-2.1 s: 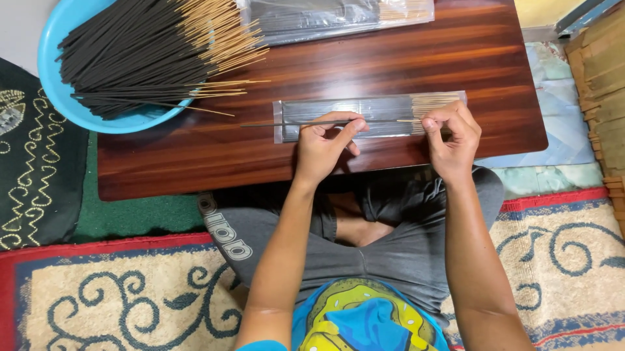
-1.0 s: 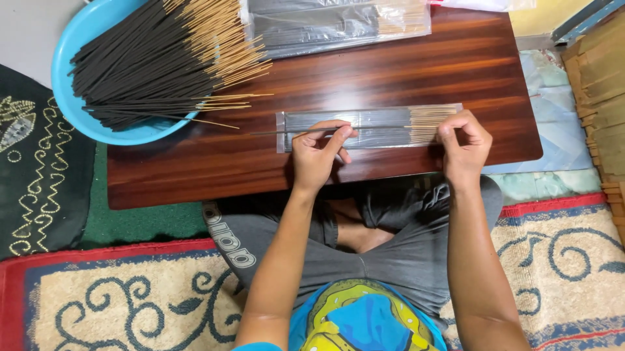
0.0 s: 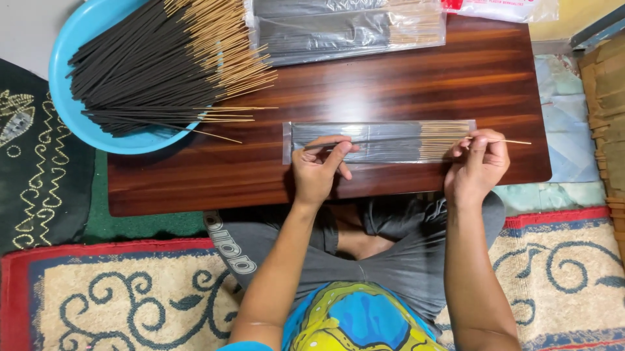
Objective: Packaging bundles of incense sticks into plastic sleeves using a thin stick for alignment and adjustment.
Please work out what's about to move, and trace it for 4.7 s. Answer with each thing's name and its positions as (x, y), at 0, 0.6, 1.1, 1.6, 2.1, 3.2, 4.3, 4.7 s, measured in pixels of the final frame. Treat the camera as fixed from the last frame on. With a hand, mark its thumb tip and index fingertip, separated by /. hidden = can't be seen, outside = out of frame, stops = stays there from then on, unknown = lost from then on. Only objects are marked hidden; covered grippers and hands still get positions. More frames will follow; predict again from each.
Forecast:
black incense stick with bamboo end: (418, 138) (430, 139) (433, 143) (432, 141) (441, 141) (379, 147) (345, 154) (331, 156)
left hand: (348, 145)/(348, 139) (345, 145)/(345, 137) (353, 152)/(352, 143) (341, 146)/(343, 138) (342, 146)/(344, 139) (350, 149)/(350, 144) (368, 159)/(368, 152) (372, 159)/(372, 152)
right hand: (488, 134)/(476, 134) (497, 136)/(488, 141) (497, 137)/(490, 142) (502, 139)/(494, 145) (506, 136)/(496, 143) (474, 143)/(472, 148) (438, 152)/(435, 155) (426, 151)/(427, 158)

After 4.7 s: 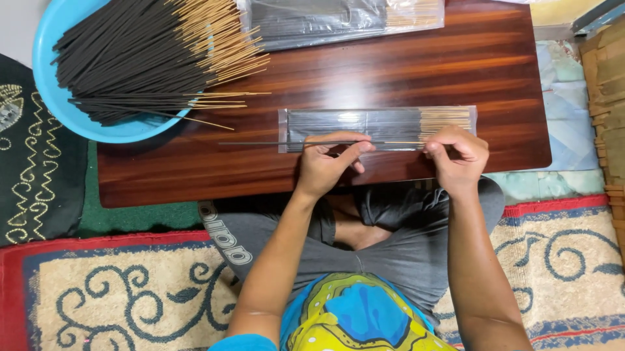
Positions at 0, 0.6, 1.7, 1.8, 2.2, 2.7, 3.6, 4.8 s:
black incense stick with bamboo end: (327, 143) (328, 141) (352, 138) (351, 132) (363, 144) (421, 129) (410, 133) (427, 126)
left hand: (369, 146)/(370, 139) (370, 145)/(370, 137) (364, 141)/(364, 133) (351, 134)/(352, 128) (374, 151)/(374, 142) (346, 132)/(348, 125) (355, 139)/(356, 128) (336, 127)/(338, 121)
right hand: (426, 138)/(426, 145) (427, 139)/(426, 144) (459, 134)/(456, 139) (471, 135)/(465, 140) (445, 137)/(441, 139) (498, 128)/(484, 127) (472, 127)/(468, 130) (503, 127)/(493, 126)

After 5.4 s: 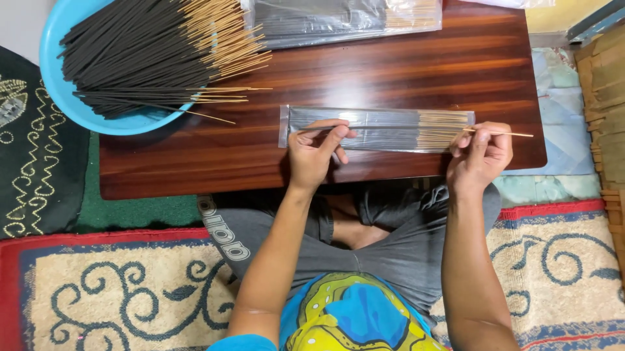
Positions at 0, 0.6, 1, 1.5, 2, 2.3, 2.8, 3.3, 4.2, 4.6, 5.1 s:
black incense stick with bamboo end: (416, 127) (388, 134) (376, 136) (381, 121) (379, 123) (491, 131) (553, 161) (529, 148) (520, 146) (457, 144) (382, 152)
left hand: (346, 129)/(346, 123) (353, 134)/(354, 127) (354, 133)/(354, 127) (317, 117)/(318, 111) (314, 119)/(317, 112) (377, 133)/(378, 126) (448, 128)/(444, 125) (445, 125)/(444, 122) (446, 122)/(445, 116) (367, 158)/(351, 114) (345, 161)/(330, 112)
right hand: (490, 129)/(479, 127) (452, 140)/(447, 137) (435, 146)/(433, 146) (473, 135)/(476, 131) (466, 137)/(462, 130) (557, 159)/(546, 146) (599, 182)/(598, 173) (582, 164)/(579, 156) (576, 157)/(572, 149) (525, 142)/(520, 134) (462, 142)/(456, 133)

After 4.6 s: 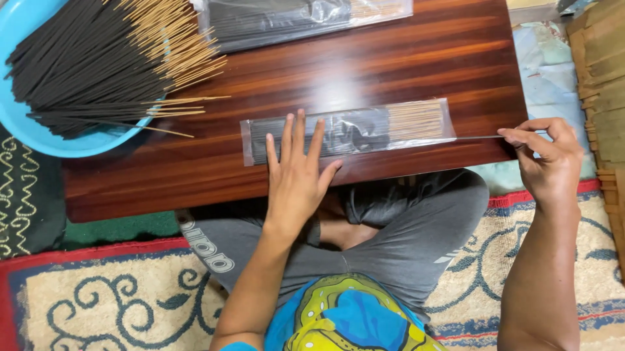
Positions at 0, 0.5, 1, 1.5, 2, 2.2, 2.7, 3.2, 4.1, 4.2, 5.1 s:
black incense stick with bamboo end: (439, 140) (361, 154) (359, 153) (368, 152) hidden hidden hidden hidden hidden hidden hidden
left hand: (342, 163)/(320, 119) (319, 168)/(299, 117) (320, 171)/(304, 124) (321, 172)/(307, 126) (321, 172)/(307, 125) (321, 172)/(307, 125) (323, 173)/(308, 126) (321, 154)/(310, 114) (318, 150)/(302, 107) stops
right hand: (510, 136)/(505, 129) (443, 141)/(436, 132) (444, 144)/(441, 135) (455, 147)/(452, 140) (437, 145)/(443, 136) (440, 143)/(443, 137) (441, 135)/(448, 128) (387, 140)/(388, 107) (442, 136)/(444, 127) (440, 131)/(444, 124) (456, 145)/(462, 153)

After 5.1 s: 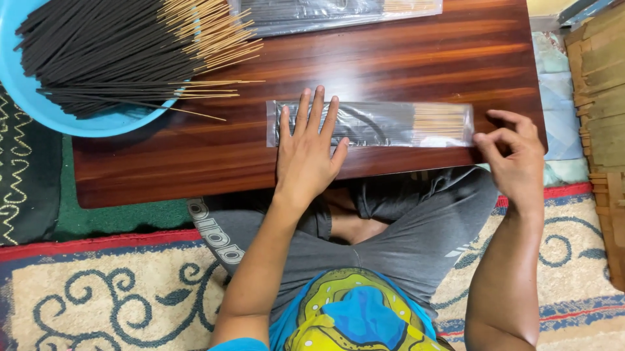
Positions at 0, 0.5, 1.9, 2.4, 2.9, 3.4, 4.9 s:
left hand: (345, 141)/(332, 96) (373, 147)/(361, 101) (375, 149)/(363, 102) (376, 150)/(363, 102) (376, 150)/(365, 102) (377, 150)/(365, 101) (407, 155)/(400, 105)
right hand: (476, 138)/(481, 146) (486, 123)/(502, 89) (480, 141)/(493, 103) (463, 120)/(480, 93) (462, 96)/(473, 80) (478, 110)/(484, 92) (442, 111)/(454, 76)

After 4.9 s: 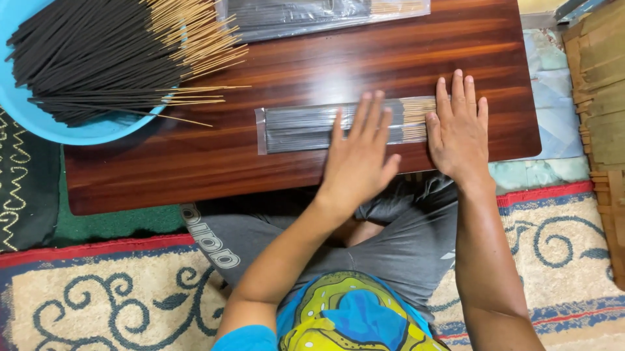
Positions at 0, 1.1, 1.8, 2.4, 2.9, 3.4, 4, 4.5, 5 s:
clear plastic sleeve of incense sticks: (359, 125) (365, 117) (357, 122) (356, 119) (345, 125) stops
left hand: (397, 158)/(388, 109) (321, 154)/(300, 108) (448, 173)/(431, 114) (334, 141)/(307, 101) (336, 141)/(307, 99) (311, 147)/(290, 110) (311, 151)/(289, 112) (160, 115)/(152, 101) (124, 48)/(125, 42)
right hand: (431, 114)/(443, 79) (290, 170)/(289, 117) (407, 137)/(423, 96) (417, 126)/(441, 83) (425, 131)/(446, 91) (444, 113)/(458, 89) (409, 140)/(418, 105) (238, 76)/(217, 51) (179, 24)/(171, 21)

